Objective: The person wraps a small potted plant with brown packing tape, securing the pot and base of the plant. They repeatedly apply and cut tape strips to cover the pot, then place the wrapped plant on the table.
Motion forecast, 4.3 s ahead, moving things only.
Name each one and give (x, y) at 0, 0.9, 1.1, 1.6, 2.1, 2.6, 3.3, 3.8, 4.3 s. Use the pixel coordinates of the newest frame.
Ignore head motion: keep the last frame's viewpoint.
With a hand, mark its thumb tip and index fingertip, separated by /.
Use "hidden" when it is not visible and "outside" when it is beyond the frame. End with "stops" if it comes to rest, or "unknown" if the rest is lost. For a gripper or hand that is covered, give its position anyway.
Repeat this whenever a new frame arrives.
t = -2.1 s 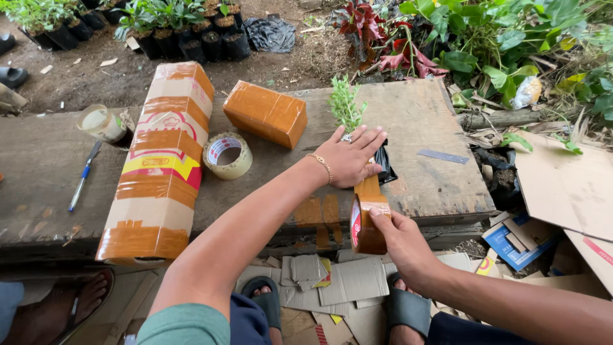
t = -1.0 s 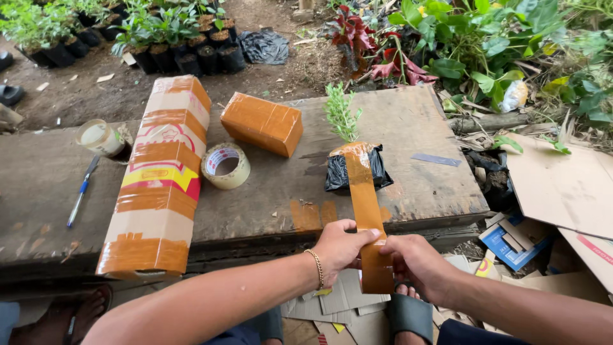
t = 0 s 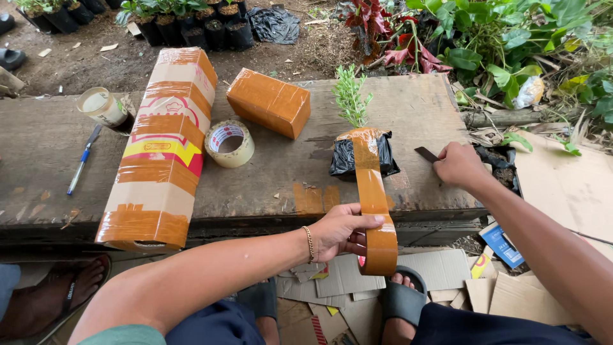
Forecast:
small plant in black plastic pot: (363, 153) (363, 153) (363, 153) (363, 153) (362, 154) (383, 143) (353, 160) (369, 160) (369, 160)
brown packing tape roll: (378, 250) (376, 252) (376, 253) (371, 253) (358, 256) (335, 281) (343, 290) (370, 233) (381, 180)
thin metal cutter blade: (428, 155) (372, 193) (369, 197) (391, 190) (410, 183) (427, 177) stops
left hand: (381, 217)/(384, 218) (381, 224)/(383, 216) (381, 224)/(384, 217) (377, 225)/(382, 220) (367, 231)/(376, 223) (348, 267)/(367, 259) (360, 276)/(379, 267) (376, 215)/(381, 206) (387, 145)/(377, 157)
right hand: (436, 165)/(443, 159) (395, 194)/(381, 191) (394, 198)/(375, 194) (402, 187)/(402, 137) (370, 183)/(372, 129) (392, 172)/(402, 98) (354, 185)/(340, 133) (402, 144)/(400, 140) (380, 210)/(375, 187)

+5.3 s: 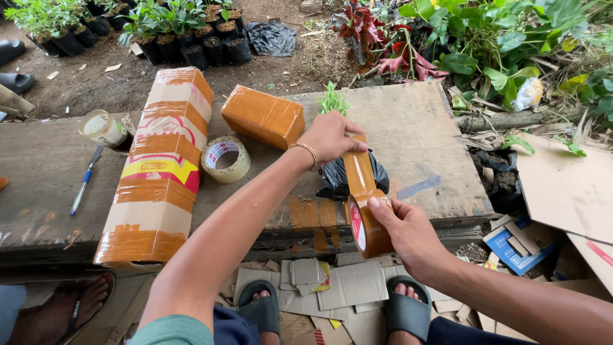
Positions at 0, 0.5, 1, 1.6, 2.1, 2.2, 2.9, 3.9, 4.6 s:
brown packing tape roll: (370, 224) (368, 209) (365, 213) (366, 217) (363, 221) (363, 220) (361, 257) (363, 265) (365, 267)
left hand: (363, 149)/(358, 135) (354, 149)/(337, 129) (353, 125)/(334, 109) (371, 148)/(361, 160) (372, 156)/(359, 147) (375, 165)/(365, 135) (373, 175)/(364, 147) (351, 192)/(324, 171) (363, 238)/(355, 232)
right hand: (374, 202)/(364, 213) (367, 192)/(362, 192) (365, 198)/(360, 199) (375, 199)/(366, 202) (368, 205)/(359, 212) (365, 208)/(358, 218) (358, 227)/(351, 240) (371, 240)/(362, 252) (386, 232)/(382, 241)

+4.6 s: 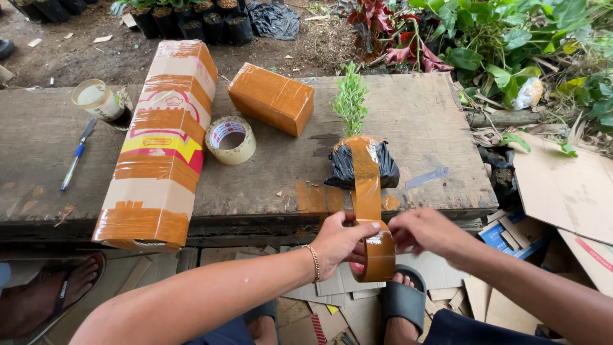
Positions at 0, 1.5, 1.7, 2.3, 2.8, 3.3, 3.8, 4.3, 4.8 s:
small plant in black plastic pot: (362, 163) (362, 163) (362, 163) (362, 163) (362, 163) (362, 163) (357, 165) (361, 173) (354, 173)
brown packing tape roll: (374, 254) (381, 257) (380, 257) (380, 257) (378, 257) (373, 261) (348, 305) (341, 319) (359, 293)
thin metal cutter blade: (426, 177) (378, 205) (376, 206) (375, 208) (389, 203) (433, 179) stops
left hand: (374, 225)/(364, 220) (379, 240)/(383, 223) (378, 237)/(382, 222) (378, 236)/(383, 222) (379, 237)/(384, 225) (375, 241)/(382, 226) (360, 304)/(375, 278) (336, 344)/(361, 311) (369, 303)/(380, 263)
right hand: (395, 221)/(389, 230) (402, 211)/(386, 201) (401, 213)/(385, 205) (403, 217)/(384, 207) (409, 203)/(397, 197) (412, 160)/(423, 136) (346, 162)/(371, 165) (365, 183)/(365, 145) (362, 181)/(335, 152)

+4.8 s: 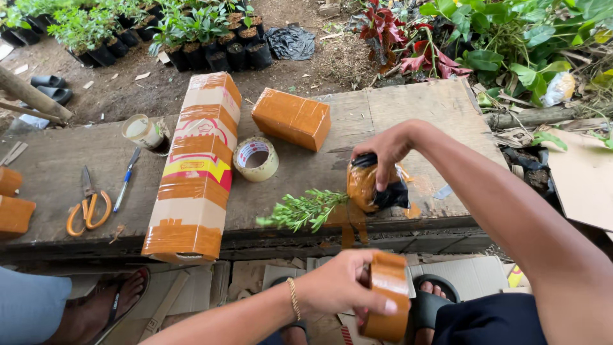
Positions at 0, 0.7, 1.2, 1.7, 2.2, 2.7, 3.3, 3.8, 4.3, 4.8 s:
brown packing tape roll: (384, 298) (402, 179) (395, 193) (400, 234) (401, 221) (404, 216) (401, 218) (397, 223) (401, 219) (425, 212)
left hand: (393, 307)/(404, 270) (391, 144)/(401, 155) (392, 157)/(389, 155) (383, 146)/(379, 144) (373, 148)/(363, 121) (372, 148)/(361, 127) (373, 156)/(362, 137) (389, 145)/(373, 127) (410, 175)/(367, 170) (401, 172)/(368, 185)
right hand: (384, 190)/(356, 163) (401, 216)/(396, 183) (393, 221)/(399, 201) (395, 211)/(387, 226) (406, 209)/(397, 213) (404, 202)/(396, 204) (400, 205)/(392, 210) (395, 210)/(390, 215) (404, 210)/(397, 215) (432, 207)/(423, 207)

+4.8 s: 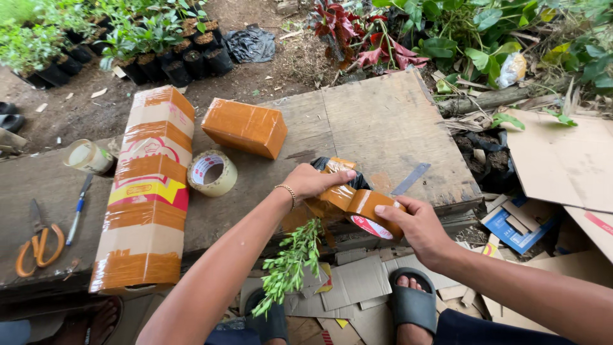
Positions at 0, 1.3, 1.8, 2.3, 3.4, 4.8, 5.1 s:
small plant in black plastic pot: (332, 188) (283, 163) (293, 181) (288, 164) (293, 167) (287, 177) (284, 181)
brown packing tape roll: (376, 216) (324, 142) (333, 174) (344, 160) (354, 162) (354, 161) (359, 160)
left hand: (350, 177)/(324, 192) (262, 136)/(281, 149) (266, 152)/(289, 160) (252, 137)/(281, 142) (234, 146)/(302, 149) (223, 155)/(289, 149) (217, 155)/(293, 154)
right hand: (382, 211)/(375, 210) (318, 120)/(331, 132) (330, 157)/(344, 170) (333, 141)/(346, 153) (337, 140)/(347, 151) (331, 147)/(348, 159) (355, 131)/(352, 157)

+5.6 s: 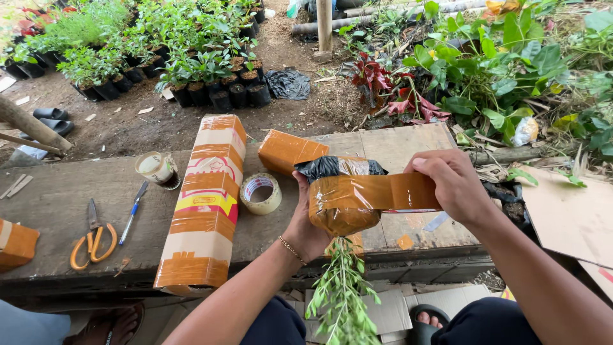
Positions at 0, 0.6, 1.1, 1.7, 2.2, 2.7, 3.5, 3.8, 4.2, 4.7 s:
small plant in black plastic pot: (343, 196) (347, 218) (341, 207) (346, 215) (339, 206) (335, 213) (332, 215) (339, 206) (340, 212) (358, 210)
brown packing tape roll: (417, 192) (414, 207) (421, 196) (417, 215) (414, 198) (421, 211) (403, 228) (414, 200) (418, 192) (438, 199)
left hand: (293, 175)/(346, 179) (335, 182)/(359, 198) (304, 175)/(352, 180) (324, 184)/(356, 196) (300, 181)/(348, 185) (282, 190)/(355, 197) (307, 194)/(347, 200) (304, 188)/(346, 189) (290, 189)/(350, 191) (314, 186)/(348, 189)
right hand: (422, 162)/(411, 181) (407, 197)/(402, 206) (413, 167)/(428, 192) (414, 218)/(398, 212) (421, 169)/(436, 194) (428, 193)/(418, 200) (414, 221)/(415, 226) (420, 191)/(434, 199) (424, 183)/(434, 193) (433, 181)/(436, 195)

